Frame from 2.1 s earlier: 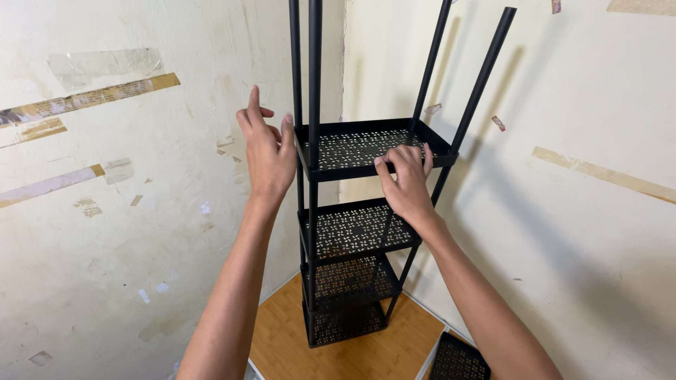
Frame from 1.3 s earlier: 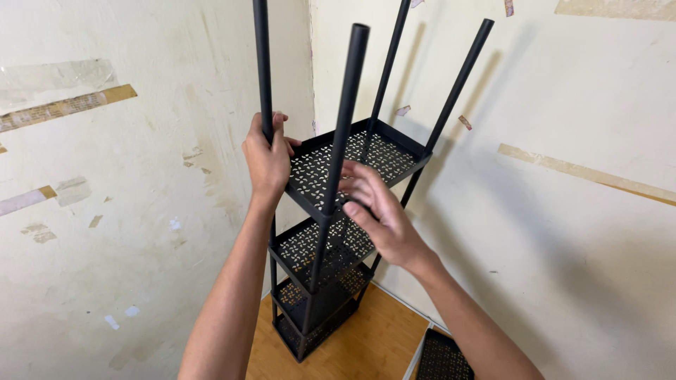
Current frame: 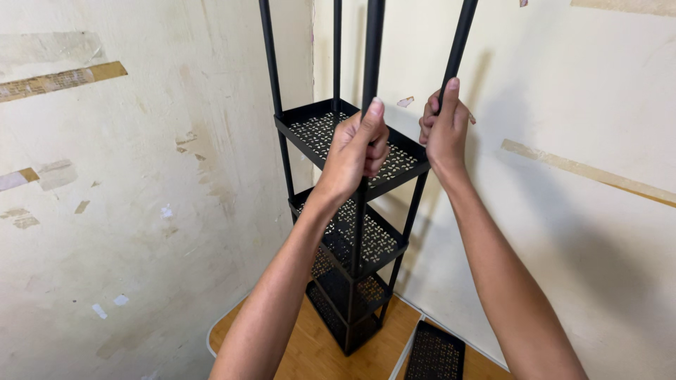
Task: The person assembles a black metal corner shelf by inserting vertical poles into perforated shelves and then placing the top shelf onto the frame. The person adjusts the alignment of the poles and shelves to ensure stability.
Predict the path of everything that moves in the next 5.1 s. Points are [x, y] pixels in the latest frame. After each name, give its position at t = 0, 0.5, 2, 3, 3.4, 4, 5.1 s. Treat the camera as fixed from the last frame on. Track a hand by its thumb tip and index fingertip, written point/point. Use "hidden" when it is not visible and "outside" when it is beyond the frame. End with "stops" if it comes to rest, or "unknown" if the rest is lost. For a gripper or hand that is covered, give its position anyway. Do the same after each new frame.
black tiered shelf rack with poles: [351, 201] [363, 195] [363, 203] [363, 205] [362, 198] [365, 176] [364, 165]
left hand: [374, 103]/[365, 143] [441, 146]/[435, 135] [300, 84]/[304, 122] [306, 82]/[309, 101] [274, 76]/[309, 92] [314, 27]/[321, 49] outside/[314, 7]
right hand: [458, 81]/[436, 114] [437, 96]/[428, 94] [475, 98]/[464, 132] [474, 111]/[460, 114] [499, 96]/[465, 108] [446, 48]/[442, 68] outside/[466, 26]

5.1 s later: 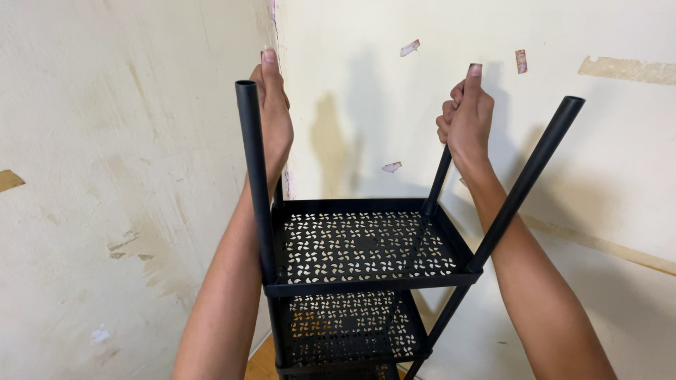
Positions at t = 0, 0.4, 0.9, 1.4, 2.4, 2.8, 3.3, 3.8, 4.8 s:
black tiered shelf rack with poles: [357, 283] [359, 278] [357, 278] [356, 288] [377, 346] [381, 355] [384, 379] outside [386, 378]
left hand: [268, 54]/[279, 96] [259, 68]/[277, 103] [271, 125]/[276, 165] [264, 146]/[277, 156] [287, 214]/[295, 259] [293, 219]/[270, 272] [272, 134]/[271, 162] [248, 72]/[257, 156] [260, 194]/[288, 225]
right hand: [483, 65]/[461, 104] [479, 73]/[453, 97] [431, 146]/[450, 166] [467, 137]/[442, 141] [511, 208]/[483, 221] [535, 209]/[513, 241] [574, 106]/[538, 109] [617, 78]/[565, 120] [607, 114]/[554, 120]

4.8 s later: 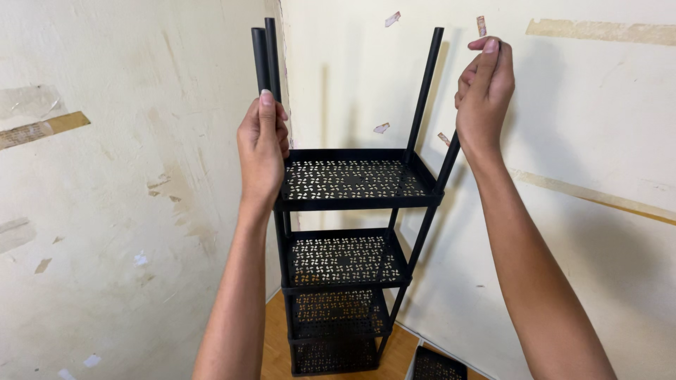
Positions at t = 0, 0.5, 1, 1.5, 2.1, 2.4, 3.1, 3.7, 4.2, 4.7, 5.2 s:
left hand: [261, 94]/[281, 126] [272, 120]/[279, 143] [376, 163]/[365, 139] [379, 175]/[359, 162] [377, 173]/[359, 167] stops
right hand: [492, 45]/[467, 55] [467, 110]/[446, 125] [466, 111]/[446, 126] [460, 120]/[438, 119] [444, 123]/[441, 156] [445, 124]/[456, 155] [441, 125]/[454, 151] [445, 126]/[439, 148] [445, 126]/[456, 150] [477, 70]/[456, 89] [491, 69]/[462, 95]

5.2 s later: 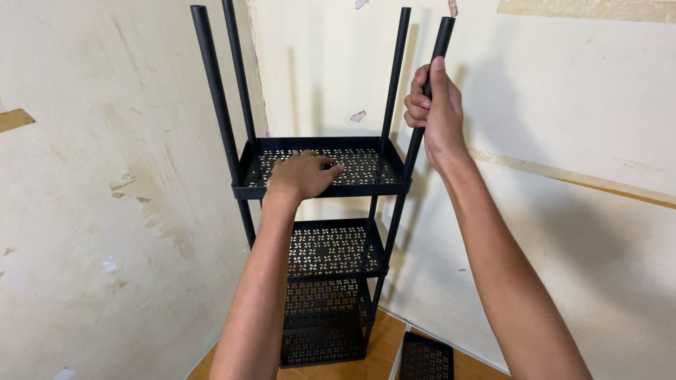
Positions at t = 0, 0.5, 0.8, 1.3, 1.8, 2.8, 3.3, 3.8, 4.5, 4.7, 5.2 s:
left hand: [341, 168]/[328, 163] [336, 167]/[326, 169] [338, 166]/[327, 168] [334, 166]/[326, 169] [338, 166]/[326, 171] [237, 114]/[252, 151] [232, 114]/[245, 149] [230, 109]/[240, 150] [226, 97]/[244, 137] [219, 94]/[233, 140] [222, 98]/[247, 132]
right hand: [444, 60]/[419, 88] [402, 137]/[394, 150] [399, 134]/[410, 157] [400, 120]/[398, 135] [398, 121]/[415, 144] [404, 113]/[408, 141] stops

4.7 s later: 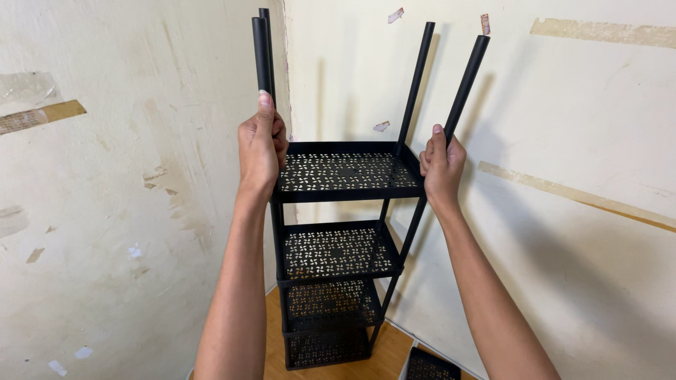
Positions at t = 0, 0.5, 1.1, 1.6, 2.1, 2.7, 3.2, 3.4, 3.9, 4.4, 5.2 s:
left hand: [262, 94]/[270, 139] [265, 98]/[284, 131] [265, 103]/[272, 144] [271, 125]/[284, 139] [264, 117]/[270, 156] [267, 120]/[273, 127] [256, 114]/[265, 154] [260, 116]/[276, 151] [271, 119]/[279, 138] [260, 117]/[274, 154] [268, 110]/[280, 145]
right hand: [439, 127]/[437, 154] [434, 125]/[432, 150] [449, 118]/[435, 142] [440, 125]/[427, 137] [441, 124]/[433, 155] [437, 129]/[426, 131] [449, 121]/[446, 152] [446, 123]/[441, 152] [443, 127]/[441, 124] [460, 113]/[450, 144] [452, 120]/[440, 149]

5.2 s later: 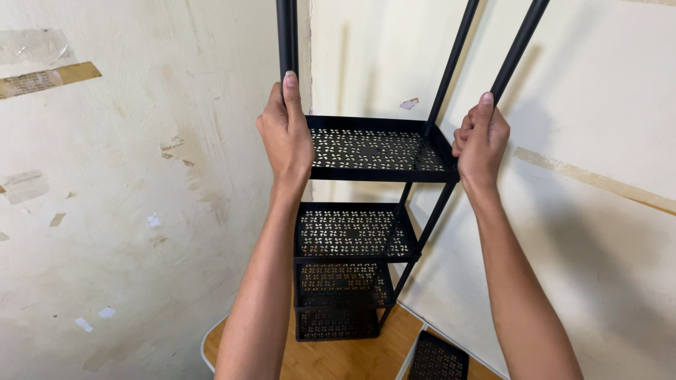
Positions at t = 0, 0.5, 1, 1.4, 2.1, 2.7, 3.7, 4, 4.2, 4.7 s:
black tiered shelf rack with poles: [359, 205] [355, 205] [358, 205] [357, 204] [354, 187] [347, 186] [352, 182] [350, 180] [352, 178] [350, 170]
left hand: [288, 74]/[298, 116] [283, 82]/[300, 115] [272, 79]/[287, 121] [285, 83]/[300, 118] [292, 78]/[304, 109] [291, 74]/[298, 113] [301, 68]/[306, 109] [303, 65]/[312, 103] [310, 67]/[317, 103] [304, 70]/[316, 103]
right hand: [493, 96]/[474, 129] [496, 95]/[476, 126] [493, 99]/[476, 129] [493, 99]/[472, 126] [479, 105]/[458, 125] [493, 92]/[473, 129] [498, 99]/[475, 128] [510, 102]/[483, 131] [511, 103]/[483, 134] [504, 113]/[478, 138]

